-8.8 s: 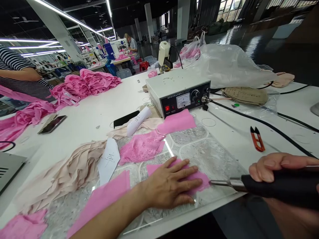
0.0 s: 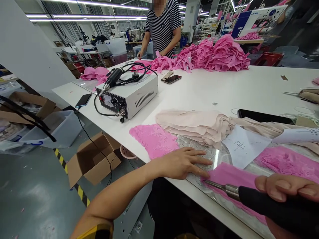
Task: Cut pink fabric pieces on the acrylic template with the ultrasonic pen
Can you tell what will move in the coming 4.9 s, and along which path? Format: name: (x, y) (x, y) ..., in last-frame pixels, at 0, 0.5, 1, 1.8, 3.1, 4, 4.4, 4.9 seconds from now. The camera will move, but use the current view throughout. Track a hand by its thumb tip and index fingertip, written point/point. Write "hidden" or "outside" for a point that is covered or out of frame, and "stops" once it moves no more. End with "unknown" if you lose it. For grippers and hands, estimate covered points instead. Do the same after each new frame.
black ultrasonic pen with metal tip: hidden hidden hidden (285, 196) outside (305, 180) (303, 179) (296, 179)

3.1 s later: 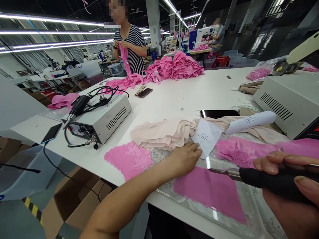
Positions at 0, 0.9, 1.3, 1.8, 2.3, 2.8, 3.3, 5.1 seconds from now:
black ultrasonic pen with metal tip: (267, 180) (238, 171) (236, 171) (235, 171) (232, 174) (228, 177) (222, 181) (224, 185)
left hand: (193, 156)/(200, 155) (207, 212)/(203, 187) (208, 213)/(203, 186) (210, 217)/(204, 189) (201, 221)/(197, 196) (194, 223)/(190, 197) (182, 221)/(182, 198) (181, 220)/(182, 196)
right hand: (290, 177)/(287, 165) (241, 165)/(246, 159) (237, 166)/(242, 158) (234, 164)/(241, 161) unknown

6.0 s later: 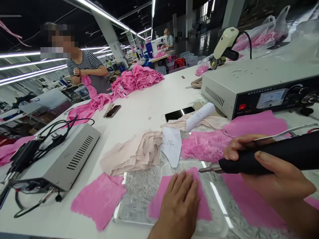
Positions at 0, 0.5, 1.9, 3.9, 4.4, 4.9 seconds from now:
black ultrasonic pen with metal tip: (264, 158) (263, 158) (260, 159) hidden (254, 179) (226, 172)
left hand: (193, 197)/(198, 182) (193, 198)/(201, 186) (202, 204)/(204, 185) (211, 209)/(203, 185) (217, 215)/(203, 186) (168, 202)/(172, 187)
right hand: (250, 151)/(246, 143) (247, 151)/(244, 143) (241, 153)/(241, 146) unknown

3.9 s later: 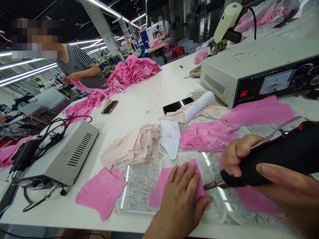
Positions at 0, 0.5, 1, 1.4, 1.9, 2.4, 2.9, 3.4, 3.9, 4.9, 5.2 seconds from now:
black ultrasonic pen with metal tip: hidden (253, 167) (223, 162) (216, 161) (214, 160) (196, 165) (209, 162) outside outside (304, 144) (312, 141)
left hand: (209, 198)/(201, 175) (215, 203)/(201, 176) (166, 193)/(170, 179) (170, 195)/(169, 179) (172, 197)/(169, 179) (173, 198)/(169, 179) (170, 194)/(168, 177) (224, 206)/(232, 198) (254, 196)/(246, 180) (253, 199)/(244, 179) (270, 217)/(253, 191)

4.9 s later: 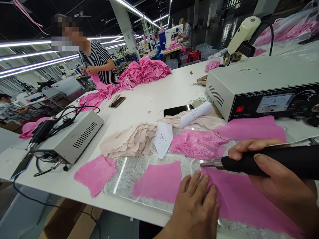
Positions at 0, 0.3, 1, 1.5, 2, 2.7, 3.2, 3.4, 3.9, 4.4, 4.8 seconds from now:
black ultrasonic pen with metal tip: (263, 163) (269, 161) (265, 171) (273, 180) (277, 184) outside outside outside outside outside (310, 175)
left hand: (220, 205)/(217, 187) (228, 222)/(221, 198) (228, 235)/(223, 211) (227, 237)/(224, 215) (226, 238)/(224, 215) (250, 210)/(257, 197) (262, 207)/(269, 194) (263, 207)/(269, 194) (266, 208)/(266, 197) (225, 191)/(231, 181) (208, 187)/(214, 178)
right hand: (247, 155)/(253, 152) (257, 153)/(262, 150) (257, 160)/(260, 158) (276, 173)/(271, 169) (274, 175)/(268, 170) outside outside outside unknown

